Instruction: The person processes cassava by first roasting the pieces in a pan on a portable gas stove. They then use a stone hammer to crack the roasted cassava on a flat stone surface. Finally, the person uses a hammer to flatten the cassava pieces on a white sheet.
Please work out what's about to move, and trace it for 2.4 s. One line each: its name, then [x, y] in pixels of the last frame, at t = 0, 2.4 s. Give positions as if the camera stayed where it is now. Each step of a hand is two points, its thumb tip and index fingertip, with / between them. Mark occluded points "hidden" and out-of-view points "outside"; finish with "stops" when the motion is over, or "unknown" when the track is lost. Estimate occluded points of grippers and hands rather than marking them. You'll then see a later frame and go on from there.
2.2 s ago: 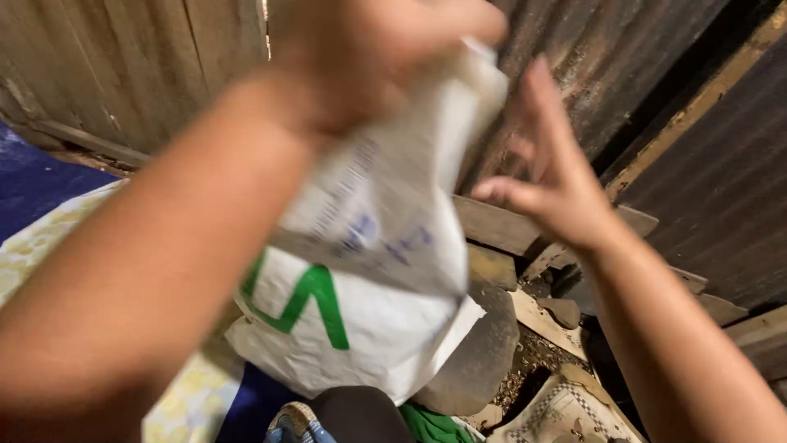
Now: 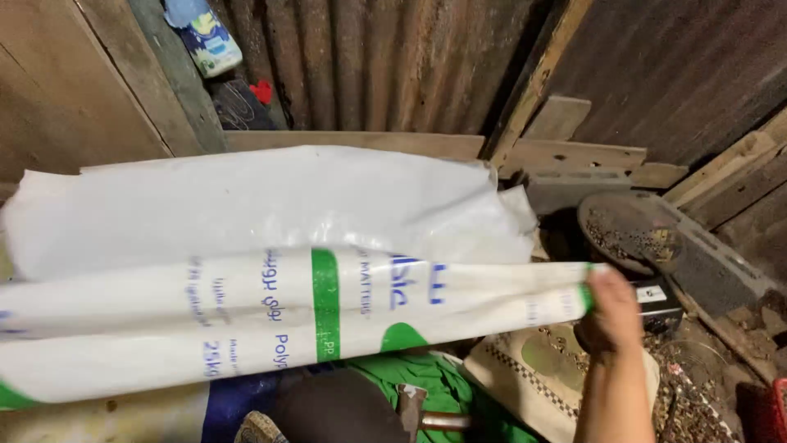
white plastic sack with green print: [295, 277] [324, 290]
hammer with brown metal handle: [424, 416] [417, 274]
left hand: [50, 371]/[40, 383] [351, 297]/[340, 266]
right hand: [593, 280]/[583, 275] [409, 279]/[412, 279]

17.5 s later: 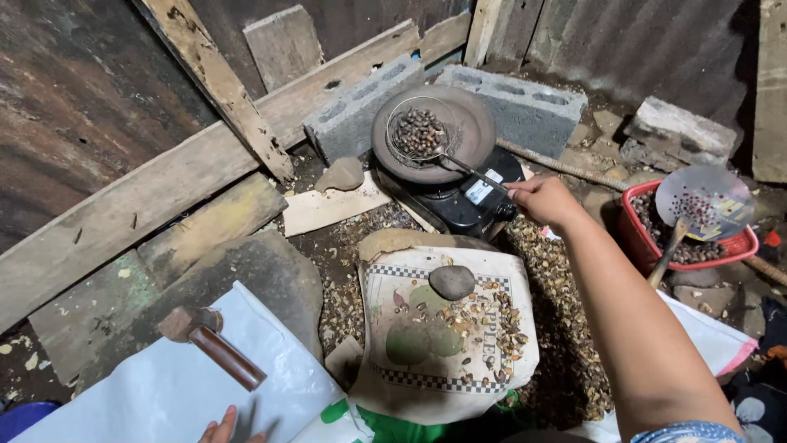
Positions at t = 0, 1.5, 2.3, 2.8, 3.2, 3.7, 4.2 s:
apple-print cloth bag: [443, 330] [419, 329] [471, 266] [430, 309] stops
left hand: [260, 438]/[234, 414] [345, 360]/[331, 358] [411, 203]/[415, 212] [321, 321]/[305, 308] [408, 324]/[410, 316] [402, 304]/[411, 306] [379, 284]/[393, 279]
right hand: [514, 196]/[509, 195] [506, 399]/[500, 387] [591, 339]/[577, 330] [563, 221]/[572, 202] [571, 178]/[574, 188] [406, 138]/[433, 132] [429, 131]/[423, 132]

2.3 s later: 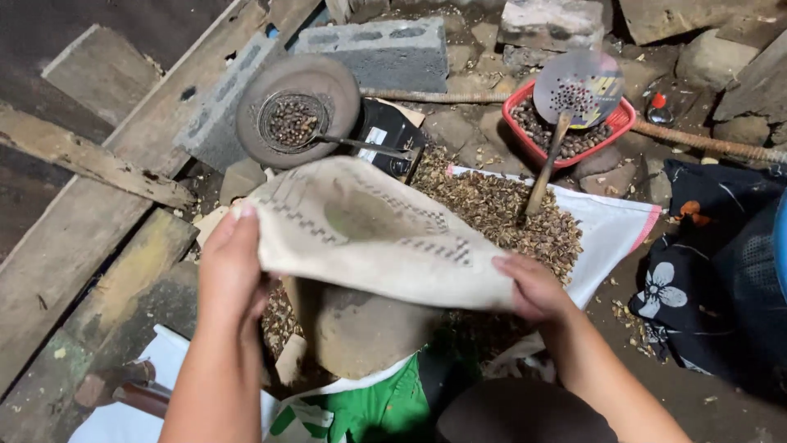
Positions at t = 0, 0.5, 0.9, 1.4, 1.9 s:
apple-print cloth bag: [375, 234] [366, 284] stops
left hand: [241, 206]/[260, 211] [259, 335]/[243, 327] [330, 310]/[332, 301] [308, 297]/[322, 294] [289, 284]/[305, 273]
right hand: [492, 264]/[484, 259] [394, 171]/[399, 149] [423, 118]/[430, 126] [284, 129]/[310, 113] [295, 115]/[290, 118]

